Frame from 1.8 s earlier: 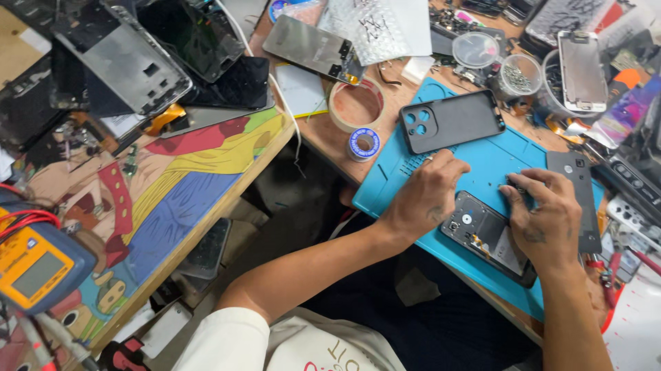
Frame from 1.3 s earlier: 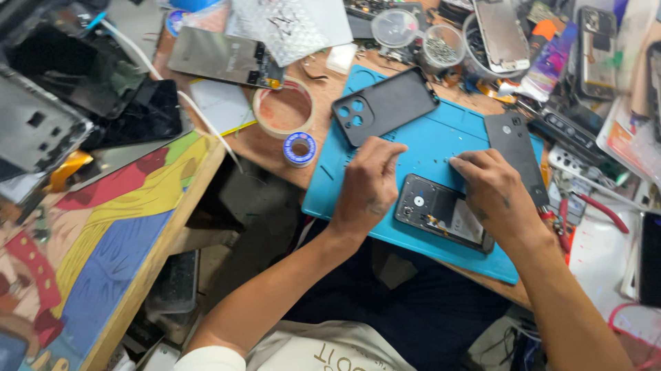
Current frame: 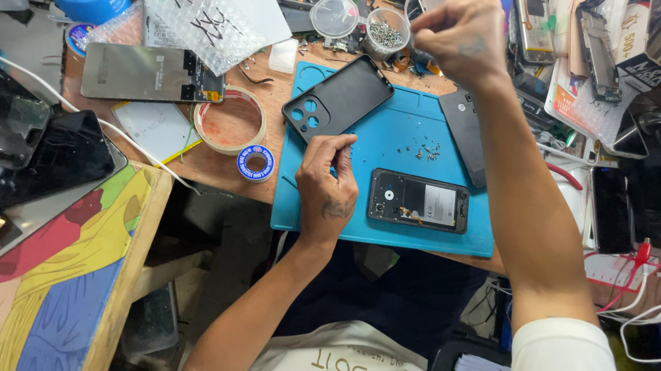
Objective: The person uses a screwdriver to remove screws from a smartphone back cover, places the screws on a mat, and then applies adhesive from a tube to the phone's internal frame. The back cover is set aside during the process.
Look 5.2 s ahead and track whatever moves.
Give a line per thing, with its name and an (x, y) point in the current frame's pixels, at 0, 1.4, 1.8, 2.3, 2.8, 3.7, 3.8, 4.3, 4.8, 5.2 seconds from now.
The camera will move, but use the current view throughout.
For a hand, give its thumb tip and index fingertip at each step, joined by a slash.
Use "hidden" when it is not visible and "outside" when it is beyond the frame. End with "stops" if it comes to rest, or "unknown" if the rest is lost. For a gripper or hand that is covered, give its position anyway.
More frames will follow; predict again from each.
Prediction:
left hand: (348, 146)/(352, 136) (376, 159)/(379, 146) (376, 167)/(376, 153) (384, 144)/(386, 143) (378, 206)/(374, 164) (385, 151)/(383, 148) (391, 148)/(385, 149) (396, 107)/(400, 103) (396, 100)/(398, 96) (396, 102)/(397, 99)
right hand: (419, 33)/(415, 28) (467, 168)/(470, 148) (450, 165)/(454, 143) (434, 144)/(431, 128) (407, 147)/(410, 125) (451, 156)/(446, 140) (447, 153)/(443, 143) (430, 123)/(418, 104) (453, 141)/(433, 123) (431, 152)/(413, 133)

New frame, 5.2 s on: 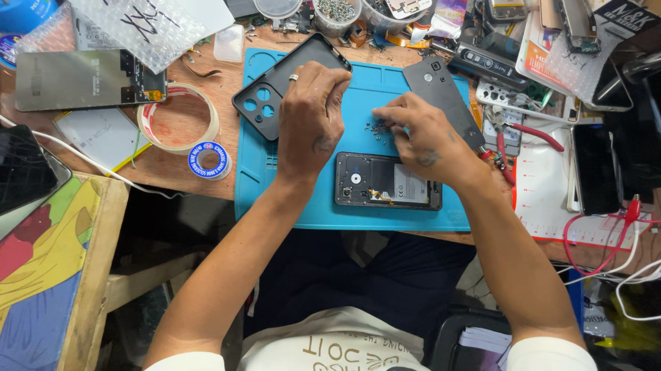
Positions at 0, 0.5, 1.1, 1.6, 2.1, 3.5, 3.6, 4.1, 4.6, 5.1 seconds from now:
pile of tiny metal screws: (378, 129) (376, 125) (383, 131) (384, 133) (387, 133) stops
left hand: (345, 82)/(345, 78) (344, 82)/(346, 78) (347, 85)/(349, 80) (348, 86)/(349, 80) (348, 86)/(349, 81) (339, 78)/(339, 71) (339, 77)/(339, 71) (340, 79)/(340, 72) (344, 82)/(344, 76) (365, 106)/(368, 101)
right hand: (396, 131)/(375, 113) (366, 138)/(366, 112) (407, 162)/(376, 138) (404, 152)/(380, 135) (389, 146)/(384, 138) outside outside outside (401, 87)/(395, 72) (406, 144)/(403, 127)

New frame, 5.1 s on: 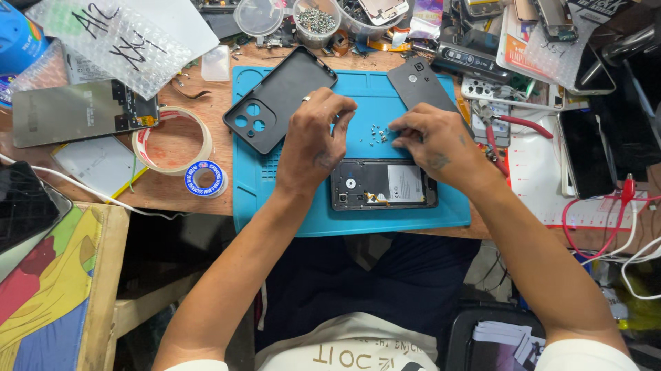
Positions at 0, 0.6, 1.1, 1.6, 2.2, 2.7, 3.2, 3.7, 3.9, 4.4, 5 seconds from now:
pile of tiny metal screws: (380, 135) (373, 140) (372, 138) (385, 141) (388, 136) (385, 101) (390, 136) stops
left hand: (350, 112)/(352, 107) (348, 113)/(348, 111) (347, 112)/(347, 110) (346, 111)/(346, 108) (342, 108)/(343, 104) (335, 104)/(337, 98) (333, 101)/(332, 98) (333, 103)/(334, 97) (336, 105)/(336, 101) (351, 124)/(353, 120) (346, 116)/(350, 114)
right hand: (395, 144)/(391, 128) (364, 150)/(365, 133) (376, 150)/(365, 144) (408, 164)/(385, 149) (395, 154)/(388, 147) (388, 101)/(382, 96) (340, 4)/(336, 3) (329, 5)/(327, 2) outside (399, 140)/(378, 128) (409, 159)/(387, 145)

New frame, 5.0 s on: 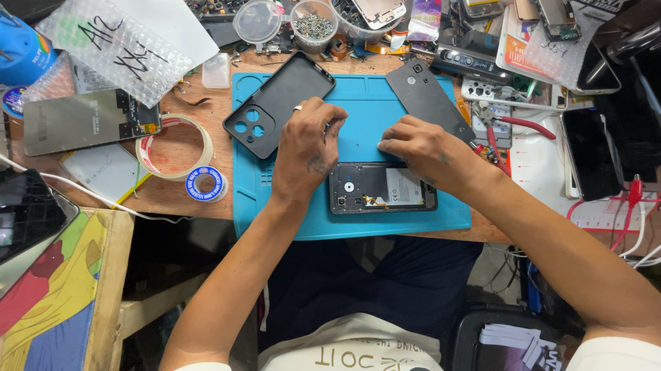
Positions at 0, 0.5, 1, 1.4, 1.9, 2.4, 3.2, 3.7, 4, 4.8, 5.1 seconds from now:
pile of tiny metal screws: (384, 144) (384, 144) (395, 146) (395, 146) (395, 146) (395, 146) (395, 146) (383, 148) (383, 149) (366, 149) (373, 151)
left hand: (340, 120)/(343, 118) (337, 119)/(340, 116) (334, 114)/(337, 110) (325, 109)/(328, 103) (329, 111)/(329, 107) (356, 141)/(357, 133) (363, 146)/(365, 143) (372, 150)/(365, 144) (366, 130)/(359, 128) (352, 122)/(349, 119) (351, 122)/(347, 119)
right hand: (405, 162)/(382, 149) (393, 161)/(383, 150) (385, 97)/(378, 92) (337, 12)/(331, 6) (340, 14)/(335, 8) (410, 127)/(407, 115) (404, 145)/(401, 140) (390, 147)/(384, 145) (395, 134)/(390, 117) (371, 160)/(359, 151) (381, 155)/(372, 153)

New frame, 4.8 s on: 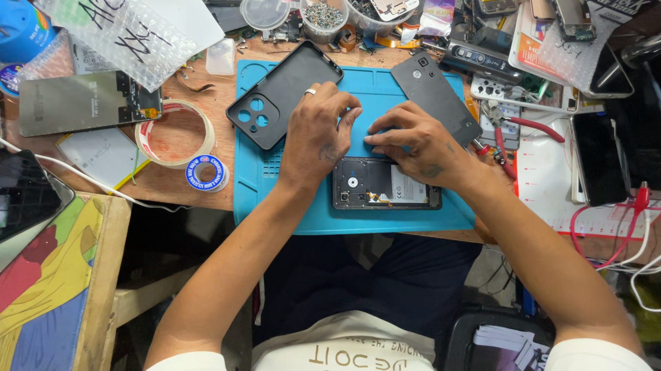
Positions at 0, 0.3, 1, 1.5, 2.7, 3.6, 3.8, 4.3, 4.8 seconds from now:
pile of tiny metal screws: (372, 142) (378, 144) (384, 141) (386, 139) (384, 140) (388, 147) (384, 141) (396, 141) (399, 143)
right hand: (376, 153)/(364, 144) (387, 149)/(378, 147) (397, 152)/(382, 145) (394, 144)/(385, 139) (392, 155)/(377, 141) (407, 167)/(384, 149) (400, 156)/(382, 138) (397, 143)/(400, 122) (396, 37)/(413, 14)

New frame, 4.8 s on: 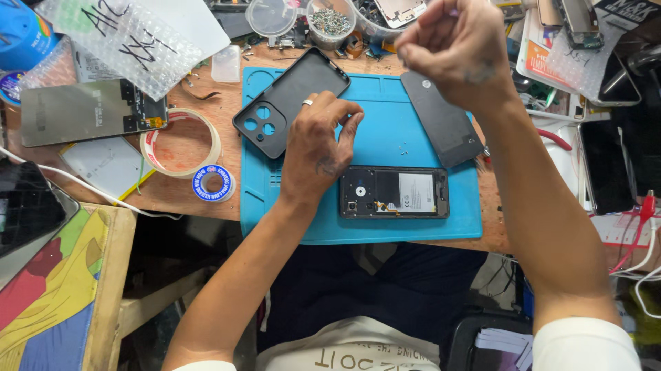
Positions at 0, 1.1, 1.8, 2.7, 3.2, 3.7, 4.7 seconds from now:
pile of tiny metal screws: (404, 150) (404, 150) (404, 150) (395, 150) (396, 149) (381, 30) hidden
left hand: (362, 117)/(358, 116) (356, 119)/(354, 118) (360, 119)/(355, 119) (361, 121)/(358, 121) (358, 118)/(353, 118) (354, 115)/(351, 113) (322, 87)/(323, 86)
right hand: (405, 44)/(423, 22) (344, 7)/outside (410, 157)/(403, 140) (396, 156)/(397, 152) (395, 155)/(402, 149) (380, 31)/(393, 30) (401, 132)/(394, 126)

